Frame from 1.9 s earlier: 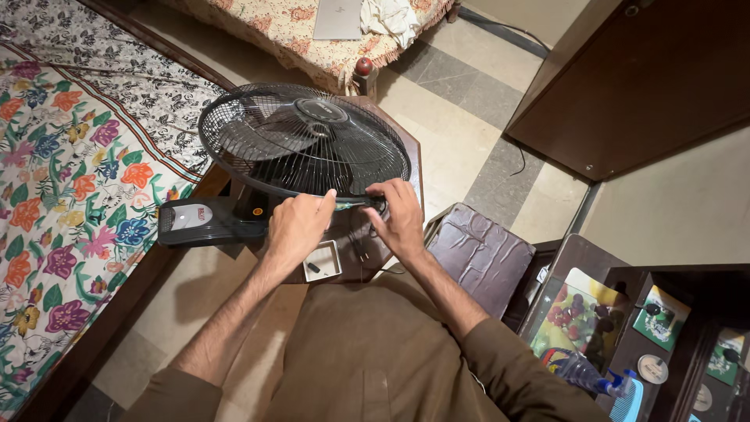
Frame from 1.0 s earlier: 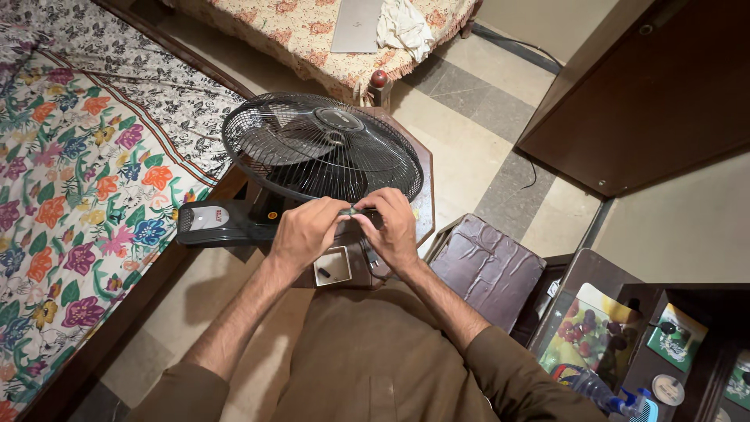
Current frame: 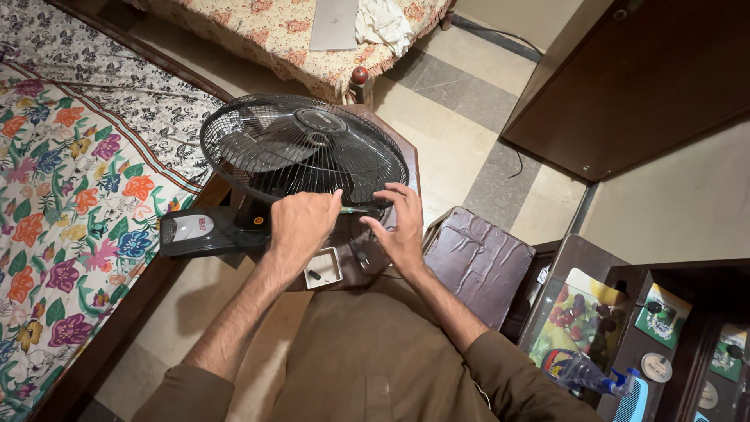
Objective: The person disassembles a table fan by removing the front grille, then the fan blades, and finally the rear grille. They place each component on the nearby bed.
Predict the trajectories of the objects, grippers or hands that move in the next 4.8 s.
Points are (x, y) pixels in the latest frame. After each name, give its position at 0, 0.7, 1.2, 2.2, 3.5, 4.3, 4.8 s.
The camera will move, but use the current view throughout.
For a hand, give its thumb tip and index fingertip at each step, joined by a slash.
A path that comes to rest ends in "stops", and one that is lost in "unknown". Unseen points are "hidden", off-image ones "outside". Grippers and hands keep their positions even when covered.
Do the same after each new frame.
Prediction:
small green-handled screwdriver: (349, 210) (344, 207) (340, 208) (354, 238) (349, 223) (333, 219) hidden
left hand: (342, 194)/(326, 214) (344, 199)/(326, 208) (339, 208)/(327, 211) (349, 245)/(354, 227) (324, 242)/(337, 215) (330, 219)/(335, 206) (331, 225)/(335, 207)
right hand: (363, 220)/(380, 195) (347, 216)/(355, 204) (352, 213)/(350, 201) (369, 226)/(357, 236) (369, 221)/(357, 215) (357, 209)/(348, 217) (358, 206)/(349, 211)

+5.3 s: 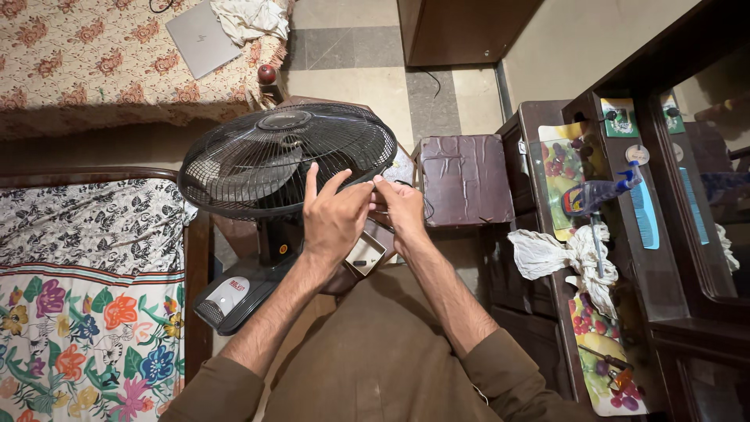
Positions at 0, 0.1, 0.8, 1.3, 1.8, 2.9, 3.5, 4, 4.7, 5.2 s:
small green-handled screwdriver: hidden hidden hidden (380, 188) (384, 176) (373, 176) (377, 178) stops
left hand: (369, 197)/(369, 184) (368, 197)/(369, 184) (370, 199)/(371, 184) (375, 196)/(369, 192) (383, 185)/(375, 179) (366, 170)/(363, 194) (372, 171)/(364, 194) (380, 183)/(372, 177) (377, 169)/(364, 196) (376, 164)/(368, 199)
right hand: (378, 178)/(369, 188) (378, 178)/(369, 188) (380, 179)/(372, 190) (395, 180)/(389, 180) (395, 172)/(394, 155) (388, 169)/(389, 153) (384, 175)/(386, 165) (386, 174)/(388, 158) (388, 175)/(391, 157) (389, 175)/(394, 164)

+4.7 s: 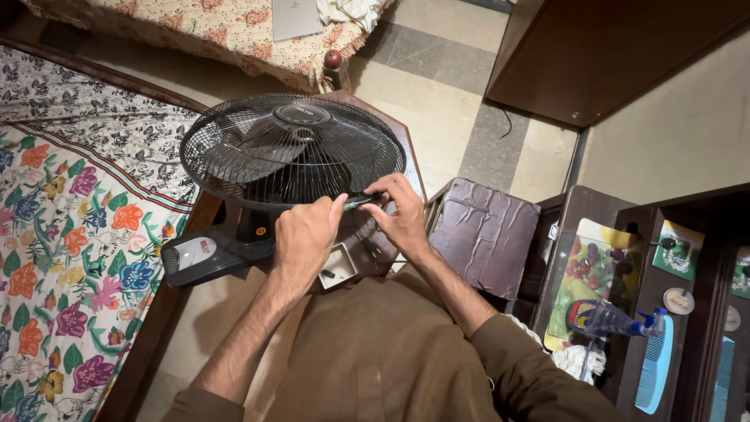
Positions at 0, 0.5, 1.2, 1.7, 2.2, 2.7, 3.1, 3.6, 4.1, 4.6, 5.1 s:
left hand: (345, 199)/(326, 220) (345, 194)/(329, 224) (346, 209)/(333, 211) (349, 198)/(324, 220) (345, 216)/(336, 207) (348, 203)/(328, 216) (352, 198)/(338, 231) (344, 213)/(338, 202) (345, 205)/(331, 210) (350, 195)/(329, 218) (350, 213)/(340, 206)

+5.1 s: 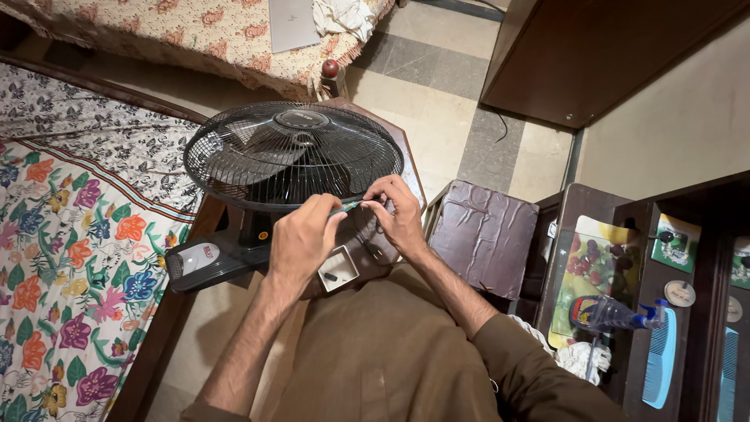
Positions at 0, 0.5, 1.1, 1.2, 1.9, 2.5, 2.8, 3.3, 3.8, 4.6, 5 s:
left hand: (345, 214)/(335, 207) (342, 199)/(335, 202) (339, 201)/(323, 207) (338, 198)/(323, 207) (347, 213)/(329, 206) (341, 205)/(323, 210) (344, 204)/(321, 220) (337, 214)/(331, 203) (341, 202)/(320, 219) (337, 209)/(327, 211) (340, 200)/(323, 229)

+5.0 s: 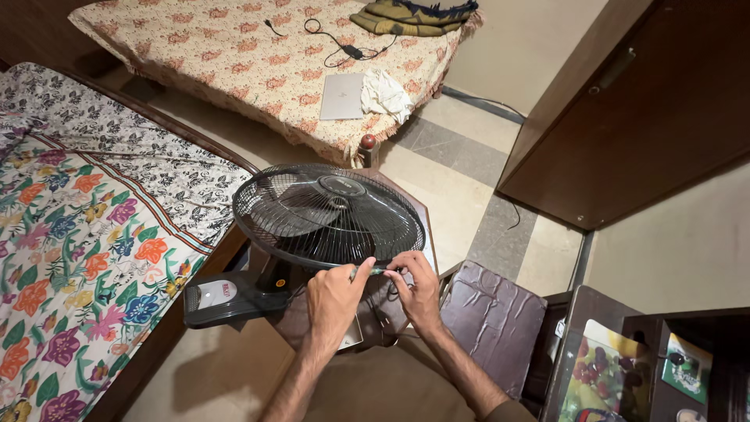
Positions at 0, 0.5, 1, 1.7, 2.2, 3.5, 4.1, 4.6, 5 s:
small green-handled screwdriver: (370, 272) (371, 272) (374, 276) (371, 274) (364, 274) (343, 267) (331, 262) (338, 300) (344, 320)
left hand: (370, 261)/(349, 286) (365, 276)/(360, 268) (370, 267)/(353, 290) (371, 272)/(364, 280) (356, 275)/(350, 270) (335, 269)/(332, 259) (326, 263)/(323, 256) (337, 304)/(334, 292) (332, 327)/(328, 316)
right hand: (387, 273)/(393, 267) (389, 274)/(394, 268) (387, 276)/(392, 266) (390, 274)/(395, 265) (393, 274)/(400, 256) (400, 274)/(401, 259) (383, 274)/(391, 256) (367, 302)/(361, 291) (376, 322)/(376, 319)

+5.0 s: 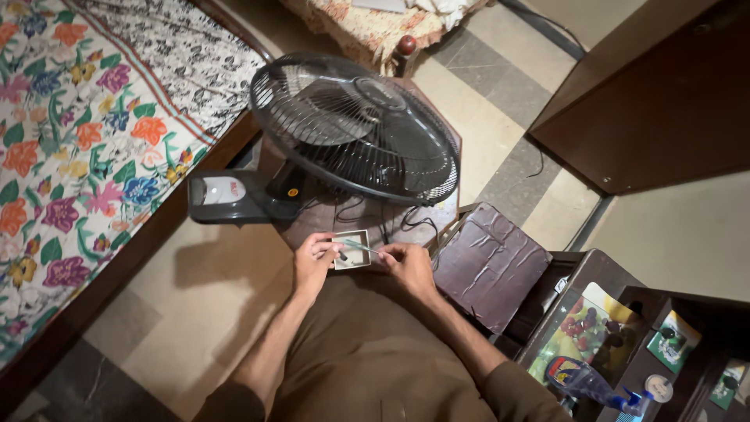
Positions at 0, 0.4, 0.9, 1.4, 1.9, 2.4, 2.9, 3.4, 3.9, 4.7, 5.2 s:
black plastic grille clip: hidden hidden (340, 275) (304, 230) (331, 172) (330, 172) (330, 172) (332, 171) (345, 174) hidden hidden
left hand: (336, 248)/(334, 237) (350, 268)/(352, 260) (354, 271)/(354, 262) (319, 219)/(316, 211) (318, 173)/(322, 157) (315, 173)/(316, 156) (319, 176)/(317, 157) (321, 176)/(325, 154) (322, 172)/(331, 151) (422, 219)/(433, 203) (424, 213)/(435, 202)
right hand: (383, 254)/(382, 251) (385, 260)/(384, 260) (376, 260)/(386, 258) (362, 237)/(366, 228) (343, 191)/(350, 172) (342, 188)/(349, 174) (341, 186)/(350, 173) (344, 183)/(351, 170) (367, 197)/(381, 181) (450, 221)/(462, 202) (456, 216)/(463, 193)

